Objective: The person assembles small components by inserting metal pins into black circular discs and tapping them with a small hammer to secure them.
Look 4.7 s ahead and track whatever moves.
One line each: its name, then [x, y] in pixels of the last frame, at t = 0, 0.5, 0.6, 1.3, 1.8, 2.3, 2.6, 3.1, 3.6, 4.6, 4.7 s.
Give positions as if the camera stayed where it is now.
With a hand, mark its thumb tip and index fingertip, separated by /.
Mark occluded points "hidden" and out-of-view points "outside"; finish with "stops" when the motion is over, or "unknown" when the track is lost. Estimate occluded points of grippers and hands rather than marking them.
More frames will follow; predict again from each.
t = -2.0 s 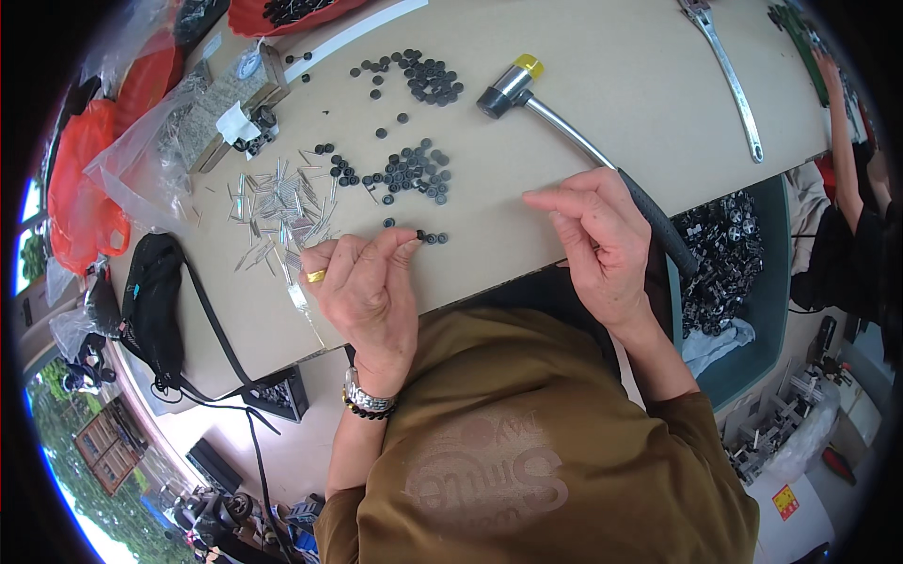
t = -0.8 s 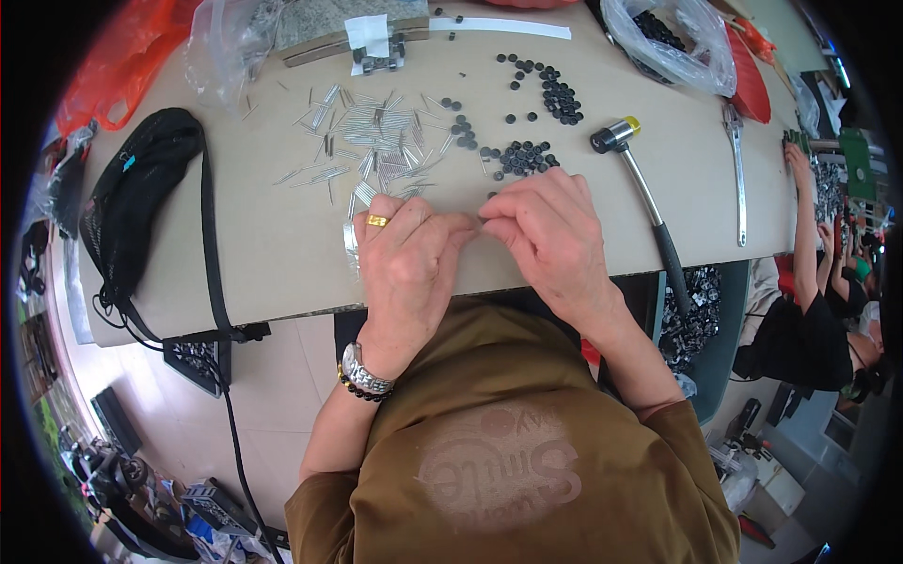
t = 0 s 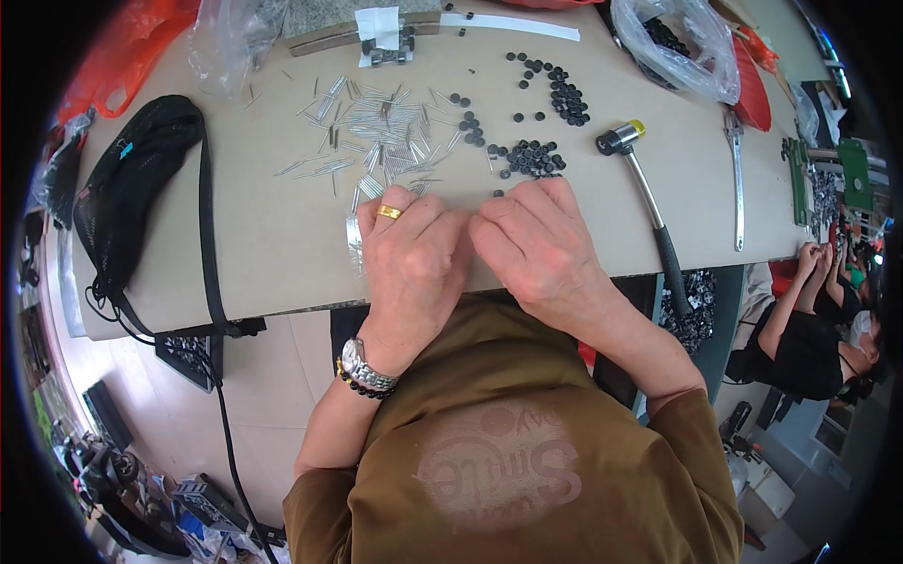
small hammer with yellow and black head: [653, 209] [653, 209] [651, 214] [587, 266] [611, 237] [658, 195] [660, 193] [660, 219] [660, 207] [672, 207] [671, 208]
metal pin with black disc on its end: [467, 220] [458, 217] [461, 214] [459, 210] [457, 207] [528, 84] outside hidden hidden hidden hidden
small black disc: [468, 216] [458, 215] [460, 212] [460, 208] [460, 205] [535, 84] outside hidden hidden hidden hidden
left hand: [453, 234]/[466, 221] [456, 219]/[454, 211] [455, 216]/[453, 208] [458, 217]/[458, 207] [448, 214]/[451, 207] [522, 106]/[510, 94] outside [444, 78]/[434, 73] [410, 189]/[403, 182] [492, 167]/[493, 140] [494, 168]/[496, 142]
right hand: [488, 251]/[487, 235] [627, 203]/[642, 161] [633, 205]/[642, 167] [570, 254]/[524, 196] [596, 237]/[568, 162] [656, 188]/[657, 152] [657, 183]/[660, 151] [643, 198]/[651, 163] [645, 186]/[651, 150] [667, 193]/[669, 165] [667, 195]/[670, 166]

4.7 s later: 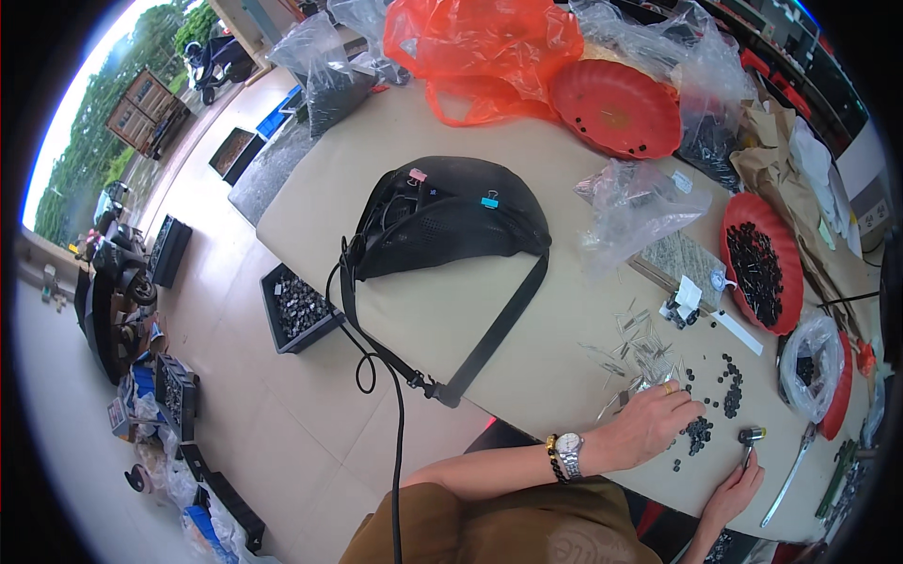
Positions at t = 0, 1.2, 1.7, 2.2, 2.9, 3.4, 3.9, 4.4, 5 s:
left hand: [681, 419]/[693, 407] [642, 429]/[643, 428] [639, 420]/[639, 414] [637, 418]/[636, 409] [639, 426]/[642, 427] [638, 423]/[639, 423] [637, 424]/[648, 427] [634, 431]/[652, 429] [645, 432]/[653, 433]
right hand: [741, 471]/[755, 452] [732, 464]/[751, 446] [708, 470]/[722, 457] [652, 443]/[657, 441] [721, 455]/[727, 448] [729, 470]/[736, 463] [715, 470]/[722, 464] [672, 454]/[679, 447] [664, 440]/[669, 435]

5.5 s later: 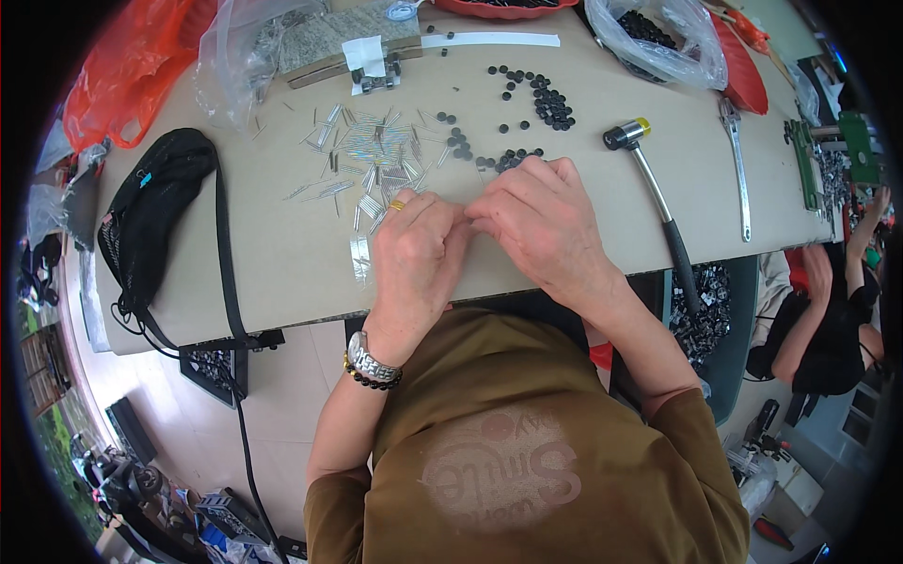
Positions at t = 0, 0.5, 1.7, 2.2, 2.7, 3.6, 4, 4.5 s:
small hammer with yellow and black head: [659, 200] [659, 200] [659, 200] [659, 200] [659, 200] [659, 200] [666, 212] [582, 265]
right hand: [482, 227]/[478, 213] [487, 225]/[486, 215] [488, 225]/[491, 218] [491, 225]/[492, 215] [486, 219]/[479, 210] [517, 214]/[515, 195] [649, 194]/[653, 155] [560, 263]/[522, 203]

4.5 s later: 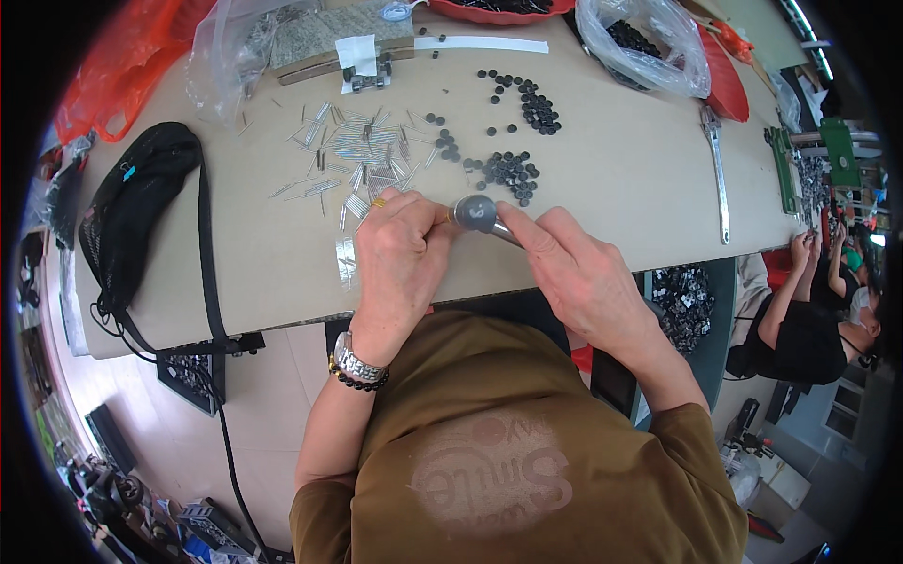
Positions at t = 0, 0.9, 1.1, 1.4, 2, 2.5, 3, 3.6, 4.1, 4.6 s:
small hammer with yellow and black head: [567, 265] [574, 259] [634, 212] [639, 206] [638, 204] [638, 204] [637, 203] [613, 261] [563, 275] [640, 210]
thin metal pin: [452, 224] [447, 227] [393, 179] hidden hidden hidden hidden [446, 221] [412, 189] [377, 159]
small black disc: [455, 222] [450, 224] [396, 177] hidden hidden hidden hidden [449, 219] [415, 187] [380, 157]
left hand: [439, 223]/[438, 223] [440, 224]/[434, 231] [397, 187]/[393, 173] [356, 99]/[346, 94] [363, 100]/[356, 96] [357, 102]/[356, 99] [351, 101]/[347, 95] [440, 217]/[441, 212] [436, 236]/[437, 233] [376, 165]/[371, 158]
right hand: [544, 263]/[508, 204] [542, 250]/[519, 196] [614, 199]/[611, 155] [624, 186]/[624, 153] [624, 189]/[625, 157] [624, 191]/[625, 157] [623, 190]/[626, 156] [579, 237]/[567, 181] [527, 264]/[501, 212] [621, 193]/[621, 152]

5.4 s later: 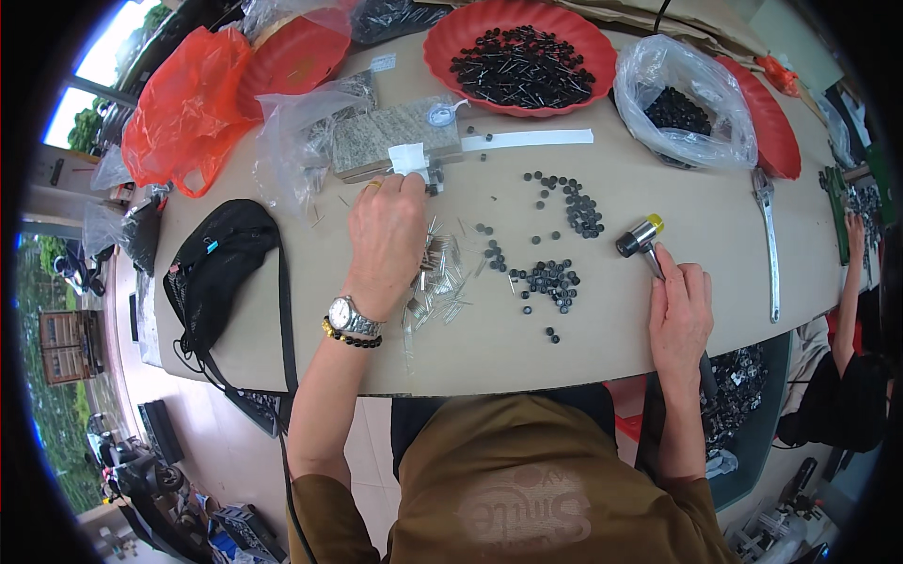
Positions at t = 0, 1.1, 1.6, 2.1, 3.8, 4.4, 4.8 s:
small hammer with yellow and black head: [673, 300] [672, 298] [672, 299] [672, 299] [673, 303] [608, 385] [603, 381]
thin metal pin: hidden hidden hidden hidden [437, 224] [511, 321] [511, 321]
small black disc: hidden hidden hidden hidden [440, 219] [513, 318] [514, 319]
left hand: [421, 196]/[414, 194] [399, 215]/[389, 199] [409, 195]/[401, 192] [412, 194]/[403, 195] [437, 238]/[429, 226] [505, 329]/[502, 326] [506, 333]/[507, 335]

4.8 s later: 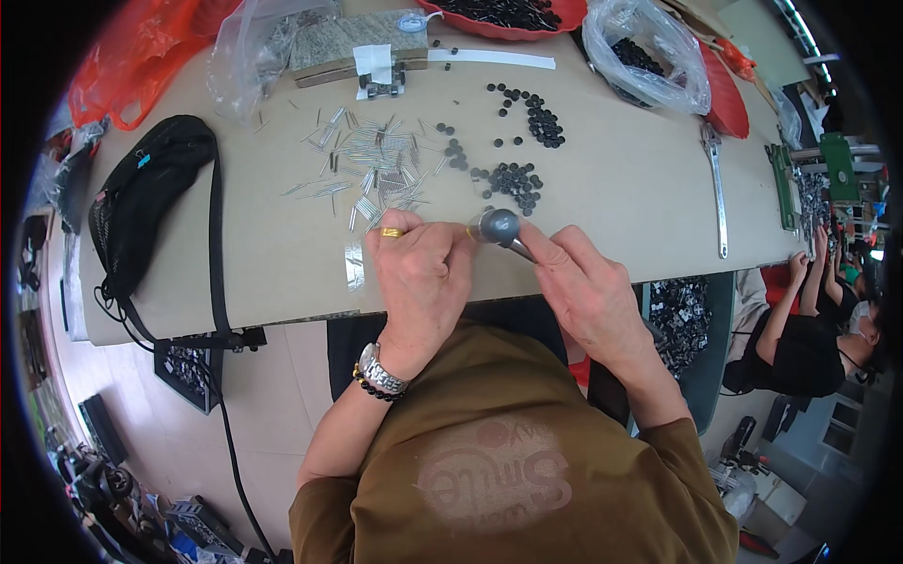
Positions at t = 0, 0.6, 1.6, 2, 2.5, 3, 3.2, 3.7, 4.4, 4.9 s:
small hammer with yellow and black head: [576, 282] [580, 278] [627, 225] [631, 219] stops
thin metal pin: hidden hidden hidden hidden hidden [422, 160] [417, 141] hidden hidden hidden
left hand: [462, 242]/[463, 242] [458, 239]/[460, 235] [499, 5]/outside [434, 140]/[421, 136] [423, 174]/[426, 170] [408, 167]/[408, 159] [418, 165]/[426, 165] [458, 207]/[472, 207] [437, 212]/[445, 217] [419, 232]/[422, 231]
right hand: [545, 269]/[522, 217] [552, 265]/[533, 212] [609, 204]/[612, 169] [615, 206]/[619, 169] [614, 204]/[618, 170] [610, 206]/[617, 169] [559, 228]/[562, 198] [477, 237]/[474, 192] [468, 249]/[470, 205] [509, 265]/[512, 245]

